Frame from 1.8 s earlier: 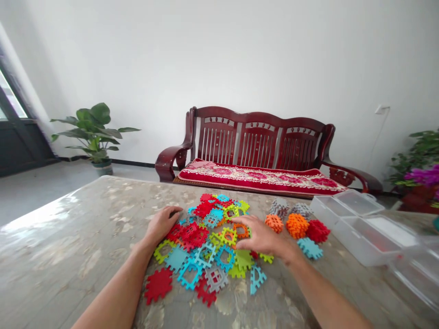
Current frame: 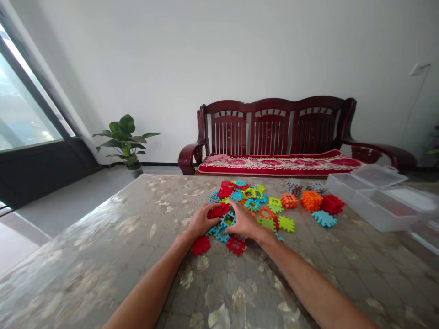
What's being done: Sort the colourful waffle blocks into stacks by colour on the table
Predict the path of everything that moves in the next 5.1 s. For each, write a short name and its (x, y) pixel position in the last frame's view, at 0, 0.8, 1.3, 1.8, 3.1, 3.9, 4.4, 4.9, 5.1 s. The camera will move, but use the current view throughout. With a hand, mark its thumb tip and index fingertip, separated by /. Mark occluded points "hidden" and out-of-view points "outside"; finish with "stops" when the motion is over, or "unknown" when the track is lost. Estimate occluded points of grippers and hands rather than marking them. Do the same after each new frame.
solid red square waffle block: (201, 246) (201, 246) (201, 246) hidden (209, 244) (236, 195) (228, 221) stops
handful of mixed waffle blocks: (222, 213) (244, 194) (239, 197) (239, 197) hidden hidden hidden hidden hidden
left hand: (219, 219)/(223, 206) (241, 201)/(246, 188) (227, 252)/(230, 215) (228, 235)/(234, 224) (206, 246)/(215, 241) (238, 193)/(237, 185) (241, 184)/(241, 181) (243, 179)/(243, 181) (255, 182)/(256, 180)
right hand: (226, 233)/(227, 202) (250, 199)/(246, 186) (244, 224)/(238, 213) (240, 235)/(234, 225) (265, 226)/(259, 214) (265, 202)/(264, 190) (262, 213)/(260, 203) stops

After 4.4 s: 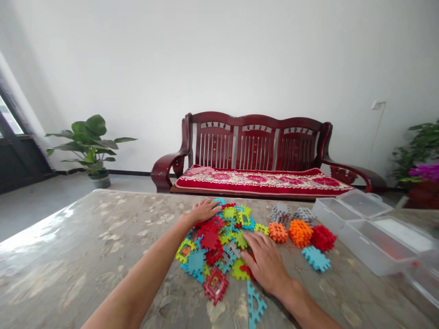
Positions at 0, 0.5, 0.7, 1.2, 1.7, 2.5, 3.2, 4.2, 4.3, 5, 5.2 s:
red open-centre waffle block: hidden hidden hidden hidden hidden hidden (242, 233) (264, 231) (286, 222) (325, 231) (325, 232)
left hand: (221, 208)/(222, 204) (224, 202)/(224, 205) (237, 206)/(239, 203) (243, 218)/(243, 219) (185, 219)/(190, 216) (171, 222)/(176, 219) (173, 223)/(179, 220) stops
right hand: (244, 251)/(242, 235) (243, 248)/(241, 239) (244, 248)/(241, 240) (246, 243)/(241, 240) (244, 246)/(243, 236) (226, 238)/(221, 228) (250, 226)/(245, 217) (268, 237)/(261, 213) (287, 232)/(278, 208) (333, 237)/(318, 212) (328, 238)/(321, 212)

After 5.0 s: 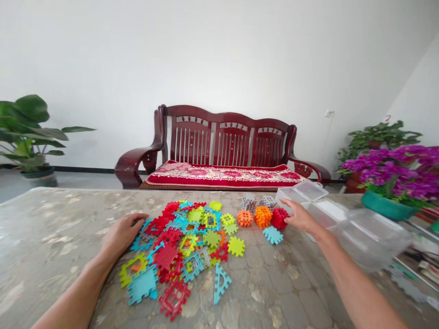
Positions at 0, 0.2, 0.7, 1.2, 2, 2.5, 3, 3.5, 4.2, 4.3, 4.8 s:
solid red square waffle block: (165, 255) (165, 255) (165, 255) (165, 255) (170, 248) (277, 203) (280, 212) stops
red open-centre waffle block: hidden hidden hidden hidden hidden (172, 237) (172, 237) (172, 237) (170, 240) (170, 239) (211, 230)
right hand: (287, 219)/(278, 200) (283, 220)/(281, 199) (248, 229)/(241, 218) (206, 246)/(200, 239) (167, 263)/(170, 240) (273, 208)/(273, 200) (279, 211)/(286, 209) (253, 213)/(250, 209) (174, 243)/(161, 240) (175, 243)/(164, 239) (221, 235)/(207, 221)

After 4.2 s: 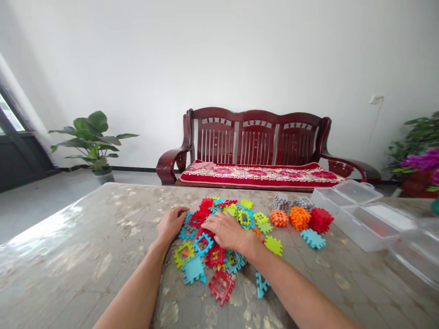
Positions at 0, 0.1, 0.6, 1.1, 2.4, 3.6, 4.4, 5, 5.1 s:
red open-centre waffle block: (209, 232) (209, 232) (246, 226) (260, 225) (324, 206) (324, 214) (324, 214) (324, 214) hidden
red open-centre waffle block: hidden hidden hidden (256, 244) (256, 244) (259, 244) (257, 231) (274, 208) (294, 202)
right hand: (214, 235)/(203, 231) (215, 236)/(205, 231) (258, 232)/(243, 218) (262, 222)/(258, 227) (321, 207)/(330, 200) (265, 257)/(254, 240) (260, 241)/(255, 219) (276, 215)/(277, 196) (294, 208)/(298, 192)

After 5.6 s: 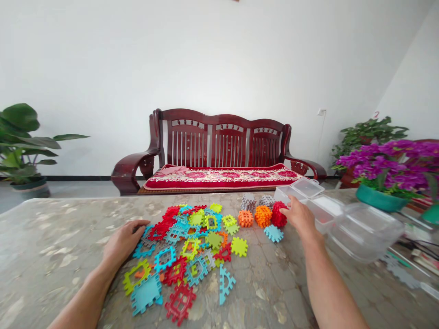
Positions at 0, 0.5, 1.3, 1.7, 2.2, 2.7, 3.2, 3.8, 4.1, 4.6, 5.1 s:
red window waffle block: (180, 303) (180, 303) (180, 303) (176, 301) (174, 288) (197, 242) (225, 224) (224, 226) (223, 226) (267, 199) (281, 208)
right hand: (283, 208)/(287, 197) (237, 240)/(229, 231) (194, 291)/(188, 269) (173, 327)/(171, 284) (173, 307)/(174, 279) (205, 235)/(199, 236) (224, 231)/(224, 214) (227, 234)/(221, 217) (226, 233)/(219, 219) (263, 203)/(268, 190) (277, 209)/(282, 197)

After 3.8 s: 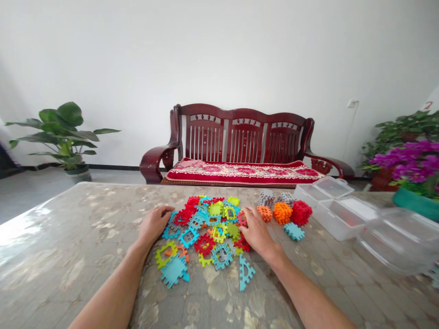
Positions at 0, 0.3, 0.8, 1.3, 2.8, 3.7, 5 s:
red window waffle block: (243, 218) (242, 218) (288, 196) (302, 206) stops
blue open-centre waffle block: hidden hidden (231, 215) (231, 215) (232, 216) (240, 216) (253, 209)
right hand: (245, 226)/(240, 209) (244, 226)/(237, 212) (283, 199)/(289, 187) (298, 207)/(303, 195) (239, 224)/(233, 221) (246, 210)/(241, 210) (257, 206)/(255, 202)

